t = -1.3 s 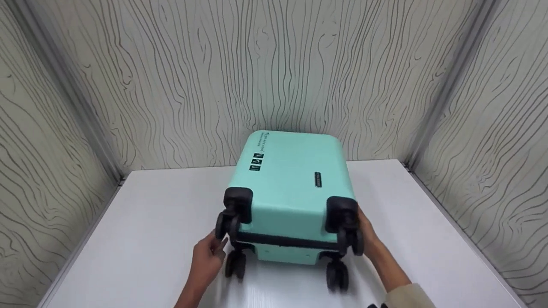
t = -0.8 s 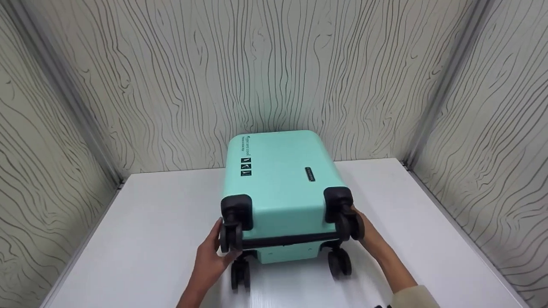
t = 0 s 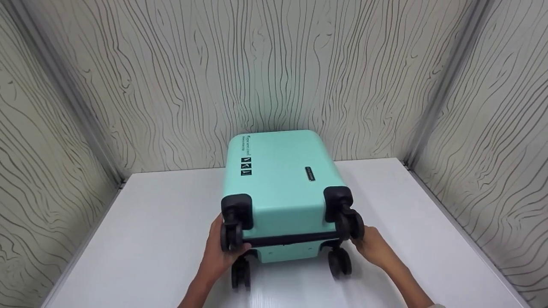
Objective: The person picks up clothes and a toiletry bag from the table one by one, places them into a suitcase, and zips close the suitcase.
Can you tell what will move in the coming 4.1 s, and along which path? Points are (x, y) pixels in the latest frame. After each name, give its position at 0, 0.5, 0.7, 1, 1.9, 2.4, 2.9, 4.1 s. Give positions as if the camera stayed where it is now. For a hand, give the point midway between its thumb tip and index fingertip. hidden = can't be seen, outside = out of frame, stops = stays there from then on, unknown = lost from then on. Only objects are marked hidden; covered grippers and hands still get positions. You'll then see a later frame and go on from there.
right hand: (355, 243) (347, 243) (349, 248) (345, 254) (335, 262) (297, 267) (276, 269) unknown

